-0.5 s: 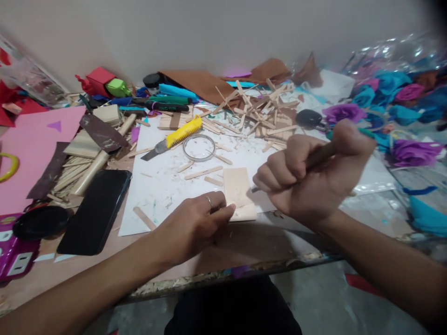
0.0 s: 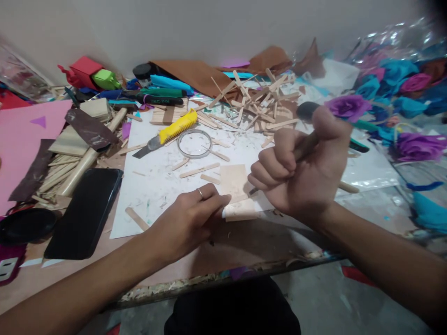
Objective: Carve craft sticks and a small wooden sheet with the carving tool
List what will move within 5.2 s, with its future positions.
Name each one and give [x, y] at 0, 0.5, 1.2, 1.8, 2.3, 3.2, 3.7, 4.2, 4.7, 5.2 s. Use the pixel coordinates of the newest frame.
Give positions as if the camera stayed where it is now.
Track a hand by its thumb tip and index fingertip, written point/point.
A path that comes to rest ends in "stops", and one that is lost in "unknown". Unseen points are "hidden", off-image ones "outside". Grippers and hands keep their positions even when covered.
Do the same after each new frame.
wooden-handled carving tool: [300, 153] [297, 156] [291, 164] [286, 158] [283, 159] [287, 161] [286, 154] [281, 155] [269, 166] [279, 180]
flat wooden craft stick: [237, 198] [235, 199] [235, 200] [238, 200] [235, 208] [236, 196] [237, 194] [237, 194] [234, 192] [237, 196]
left hand: [213, 212]/[233, 203] [222, 205]/[221, 208] [227, 202]/[220, 214] [210, 207]/[232, 198] [217, 201]/[231, 192] [226, 253]/[249, 210] [226, 253]/[248, 208] [228, 253]/[249, 205] [229, 251]/[251, 207] [234, 245]/[250, 212]
right hand: [323, 79]/[301, 170] [306, 98]/[299, 174] [303, 116]/[291, 182] [341, 90]/[291, 174] [322, 93]/[290, 177] [332, 104]/[291, 180] [342, 98]/[291, 173] [325, 91]/[287, 171] [282, 120]/[276, 185] [300, 145]/[292, 200]

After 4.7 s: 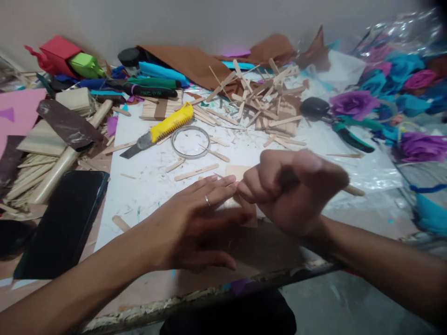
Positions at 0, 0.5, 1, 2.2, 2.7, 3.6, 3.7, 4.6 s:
wooden-handled carving tool: [285, 177] [304, 200] [306, 178] [315, 174] [301, 173] hidden [369, 164] [261, 202]
flat wooden craft stick: [235, 198] [238, 203] [242, 201] [243, 200] [241, 200] [242, 198] [243, 196] [227, 205]
left hand: [231, 264]/[255, 215] [236, 257]/[254, 220] [236, 258]/[253, 218] [236, 255]/[252, 219] [237, 258]/[255, 220] [237, 254]/[252, 219] [237, 250]/[252, 217] [226, 209]/[221, 217]

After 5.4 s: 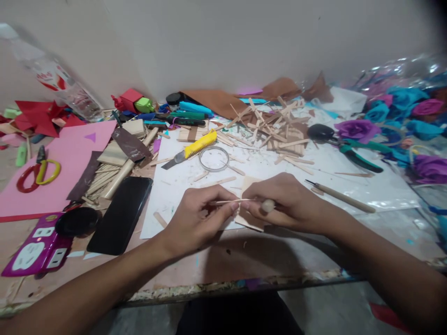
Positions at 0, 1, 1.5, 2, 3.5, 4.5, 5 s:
wooden-handled carving tool: [267, 206] [265, 221] [265, 213] [262, 208] stops
flat wooden craft stick: [234, 201] [242, 212] [243, 211] [242, 205] [240, 203] [242, 210] [244, 203]
left hand: [237, 208]/[241, 208] [239, 221]/[237, 221] [233, 218]/[237, 224] [235, 209]/[232, 213] [239, 206]/[238, 211] [238, 213]/[236, 217] [237, 207]/[238, 211]
right hand: [246, 207]/[247, 209] [249, 214]/[260, 223] [246, 210]/[261, 223] [247, 208]/[245, 207] [247, 203]/[247, 208] [246, 212]/[256, 221] [249, 206]/[252, 214]

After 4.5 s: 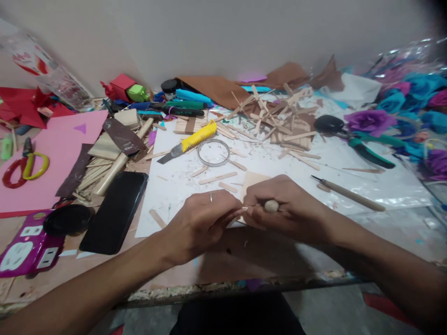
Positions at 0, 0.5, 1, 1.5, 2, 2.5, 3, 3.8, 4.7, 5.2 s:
wooden-handled carving tool: [270, 206] [267, 203] [293, 173] [300, 173] [294, 180] [296, 182] [295, 185] [303, 196] [292, 194] [296, 193]
flat wooden craft stick: [243, 208] [245, 201] [247, 203] [251, 205] [250, 205] stops
left hand: [239, 212]/[237, 217] [238, 205]/[239, 209] [236, 206]/[241, 209] [238, 214]/[247, 211] [240, 224]/[242, 215] [236, 221]/[241, 216] [237, 220]/[239, 217] [237, 214]/[237, 218] [236, 213]/[244, 210] [231, 212]/[242, 210]
right hand: [248, 211]/[259, 222] [251, 204]/[254, 212] [266, 174]/[265, 190] [362, 133]/[299, 199] [359, 145]/[295, 207] [340, 147]/[294, 210] [312, 166]/[297, 213] [302, 214]/[309, 231] [262, 203]/[283, 214] [270, 204]/[279, 214]

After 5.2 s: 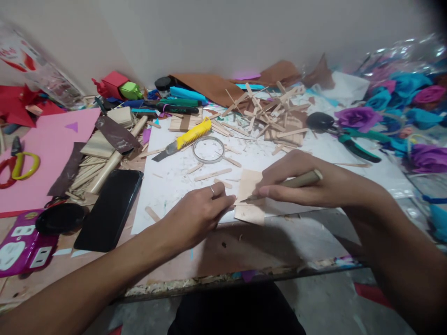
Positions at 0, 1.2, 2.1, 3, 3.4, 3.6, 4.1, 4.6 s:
right hand: [262, 197]/[271, 207] [266, 197]/[270, 206] [267, 194]/[269, 202] [265, 195]/[257, 202] [266, 196]/[259, 204] [267, 195]/[260, 204] [267, 195]/[258, 204] [264, 197]/[258, 208]

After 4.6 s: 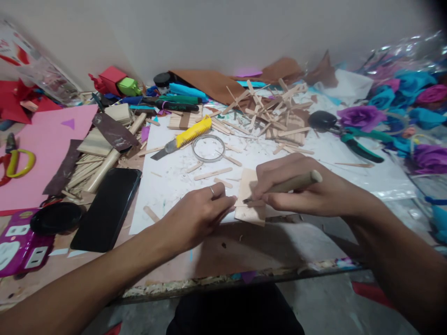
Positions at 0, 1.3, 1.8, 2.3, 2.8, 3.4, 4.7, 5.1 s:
wooden-handled carving tool: [286, 186] [274, 201] [278, 205] [289, 172] [282, 184] [282, 186] [279, 179] [277, 176]
left hand: [227, 208]/[236, 210] [232, 208]/[227, 217] [232, 210]/[228, 217] [233, 209]/[232, 213] [233, 209]/[230, 215] [234, 209]/[235, 212] stops
right hand: [266, 198]/[259, 209] [248, 203]/[254, 216] [251, 207]/[259, 220] [257, 176]/[262, 194] [259, 194]/[259, 202] [263, 199]/[258, 205] [254, 189]/[262, 203] [251, 187]/[256, 201]

